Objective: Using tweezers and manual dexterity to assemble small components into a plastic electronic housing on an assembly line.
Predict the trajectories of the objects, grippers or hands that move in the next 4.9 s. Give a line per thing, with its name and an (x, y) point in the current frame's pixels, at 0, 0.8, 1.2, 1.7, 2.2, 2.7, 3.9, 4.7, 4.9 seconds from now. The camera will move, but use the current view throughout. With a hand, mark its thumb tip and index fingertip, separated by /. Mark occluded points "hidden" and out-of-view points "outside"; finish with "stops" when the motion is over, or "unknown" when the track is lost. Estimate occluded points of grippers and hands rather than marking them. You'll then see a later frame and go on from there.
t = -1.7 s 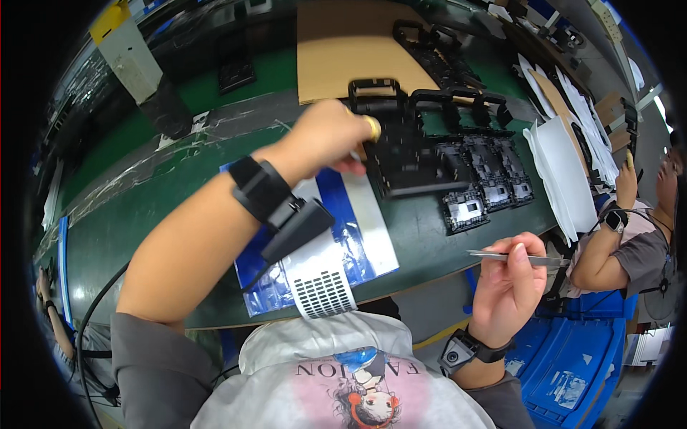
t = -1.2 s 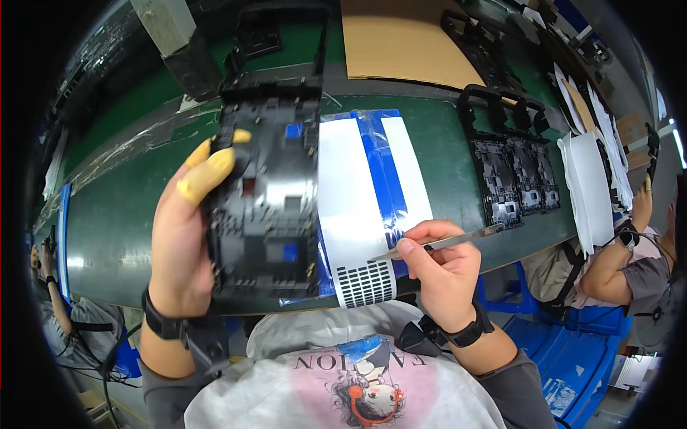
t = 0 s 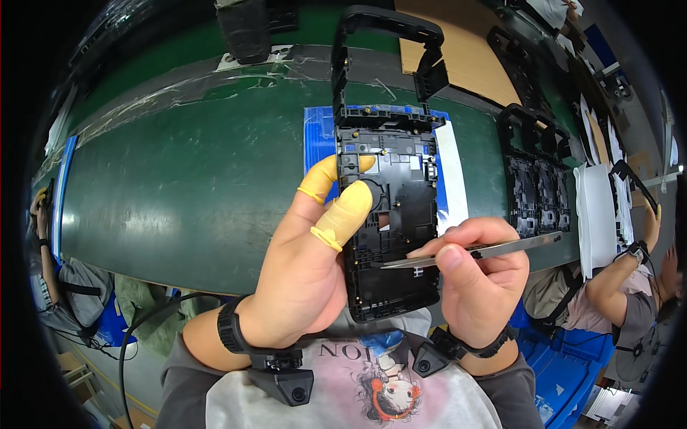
metal tweezers: (472, 253) (484, 252) (474, 248) (473, 249) (519, 258) (515, 260) (549, 241) (569, 276) (571, 278)
black plastic housing with handle: (389, 204) (381, 203) (313, 170) (321, 173) (441, 241) hidden (419, 217) (423, 8) (423, 8)
black plastic housing with handle: (522, 188) (522, 188) (522, 188) (522, 188) (522, 188) (522, 188) (522, 188) (506, 194) (498, 185)
left hand: (356, 186)/(378, 157) (374, 271)/(358, 152) (202, 194)/(257, 124) (250, 163)/(286, 112) (395, 215)/(400, 160) unknown
right hand: (443, 254)/(450, 235) (459, 252)/(469, 230) (454, 247)/(458, 232) (448, 246)/(450, 235) (503, 257)/(511, 232) (489, 257)/(494, 234) (551, 233)/(546, 217) (570, 269)/(570, 262) (573, 269)/(572, 262)

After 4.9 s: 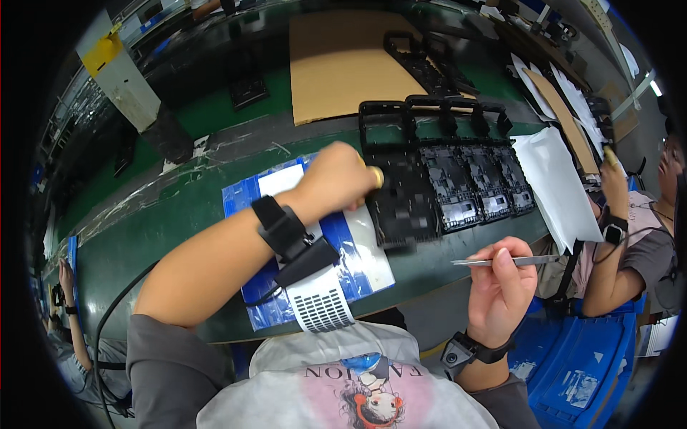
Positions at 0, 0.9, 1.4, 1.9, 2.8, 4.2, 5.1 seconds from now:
metal tweezers: (505, 262) (394, 267) (394, 262) (331, 289) (322, 293) (371, 272) (332, 281)
black plastic housing with handle: (401, 193) (229, 270) (231, 261) (230, 282) (222, 287) (204, 266) (257, 284)
left hand: (376, 180)/(362, 190) (193, 262)/(199, 236) (201, 257)/(210, 221) (225, 261)/(249, 229) (218, 266)/(241, 230) (205, 295)/(187, 224) (233, 270)/(254, 229)
right hand: (504, 252)/(502, 243) (366, 271)/(369, 263) (369, 269)/(371, 261) (312, 296)/(314, 281) (303, 297)/(305, 286) (349, 276)/(355, 263) (316, 287)/(319, 266)

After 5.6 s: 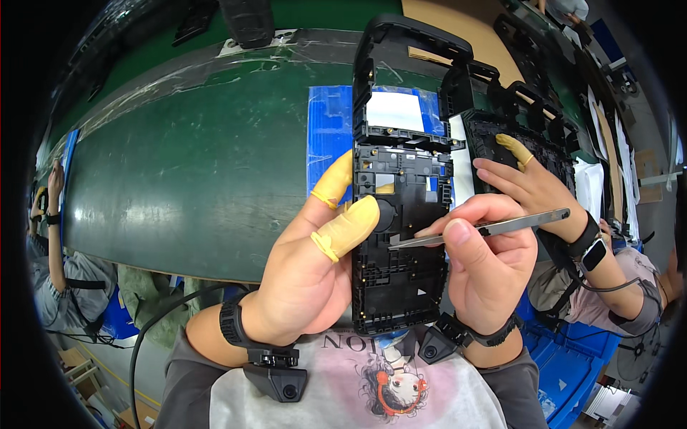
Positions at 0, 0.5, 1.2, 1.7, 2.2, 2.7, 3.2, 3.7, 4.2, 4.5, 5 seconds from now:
metal tweezers: (483, 231) (485, 231) (486, 234) (481, 223) (555, 252) (565, 270) (423, 288) (547, 119) (499, 194) (464, 215) (441, 222)
black plastic housing with handle: (400, 220) (401, 217) (397, 215) (395, 213) (373, 21) outside outside outside outside outside hidden
white sheet of small black stickers: (394, 110) (394, 110) (394, 110) (394, 110) (394, 110) (394, 110) (394, 110) (523, 55) (408, 112) (408, 130) (399, 138)
right hand: (454, 231)/(460, 212) (453, 232)/(461, 209) (453, 234)/(461, 214) (464, 220)/(467, 203) (557, 246)/(556, 234) (568, 265)/(561, 256) (416, 313)/(411, 286) (621, 71)/(623, 63) (452, 218)/(444, 207) (433, 242)/(442, 192) (427, 246)/(439, 191)

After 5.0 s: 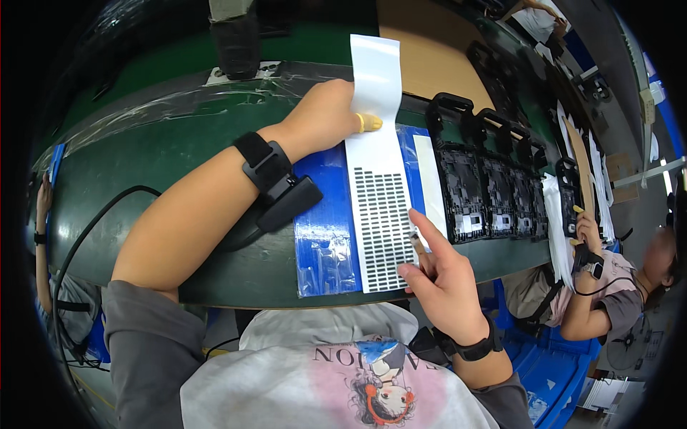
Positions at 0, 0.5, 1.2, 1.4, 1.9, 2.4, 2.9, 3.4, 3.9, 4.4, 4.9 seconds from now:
metal tweezers: (419, 247) (411, 248) (384, 249) (362, 237) (424, 191) (556, 249) (521, 256) (448, 169) (448, 174) (448, 209) (439, 214)
black plastic housing with handle: (463, 188) (463, 188) (463, 188) (463, 188) (463, 188) (469, 189) (423, 139) (319, 150) (321, 141) (362, 179) hidden
white sheet of small black stickers: (379, 172) (376, 171) (374, 170) (372, 164) (350, 80) stops
left hand: (373, 123)/(366, 110) (374, 124)/(364, 108) (370, 127)/(357, 111) (360, 114)/(353, 91) (336, 204)/(348, 180) (454, 177)/(428, 168) (443, 86)/(441, 84) (257, 118)/(261, 99) (276, 122)/(289, 99) (327, 146)/(344, 125) unknown
right hand: (407, 269)/(416, 218) (407, 266)/(409, 218) (419, 239)/(401, 200) (404, 234)/(371, 199) (417, 164)/(392, 182) (564, 234)/(543, 226) (535, 250)/(514, 245) (426, 169)/(422, 169) (426, 174)/(425, 170) (431, 213)/(432, 192) (417, 219)/(417, 201)

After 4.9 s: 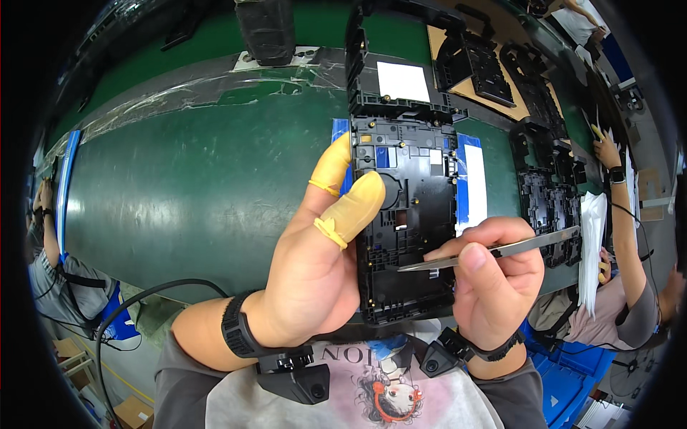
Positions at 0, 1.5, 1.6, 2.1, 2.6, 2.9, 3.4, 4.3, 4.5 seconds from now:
metal tweezers: (492, 253) (489, 242) (489, 242) (487, 245) (489, 244) (508, 235) (484, 202) (487, 232) (480, 222)
black plastic housing with handle: hidden (401, 201) (398, 200) (398, 201) (398, 202) (395, 195) (337, 152) (386, 198) (391, 206)
right hand: (468, 255)/(470, 234) (461, 245)/(467, 223) (459, 243)/(465, 221) (461, 247)/(467, 225) (458, 248)/(468, 227) (498, 231)/(501, 213) (454, 203)/(456, 192) (464, 225)/(472, 201) (455, 215)/(459, 197)

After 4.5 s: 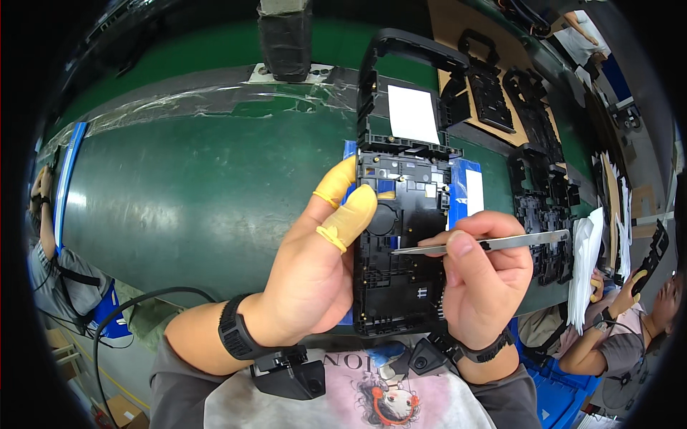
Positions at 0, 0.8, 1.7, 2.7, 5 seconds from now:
metal tweezers: (483, 245) (477, 241) (549, 272) (498, 220) (521, 227)
black plastic housing with handle: (403, 227) (400, 226) (394, 24) hidden hidden
black plastic housing with handle: (489, 97) (489, 97) (486, 94) (439, 210) (421, 195)
left hand: (364, 181)/(390, 158) (368, 193)/(384, 157) (475, 73)/(456, 61) (313, 127)/(349, 120) (401, 256)/(360, 125)
right hand: (461, 238)/(465, 222) (449, 238)/(456, 224) (537, 266)/(539, 254) (476, 220)/(479, 211) (498, 230)/(500, 219)

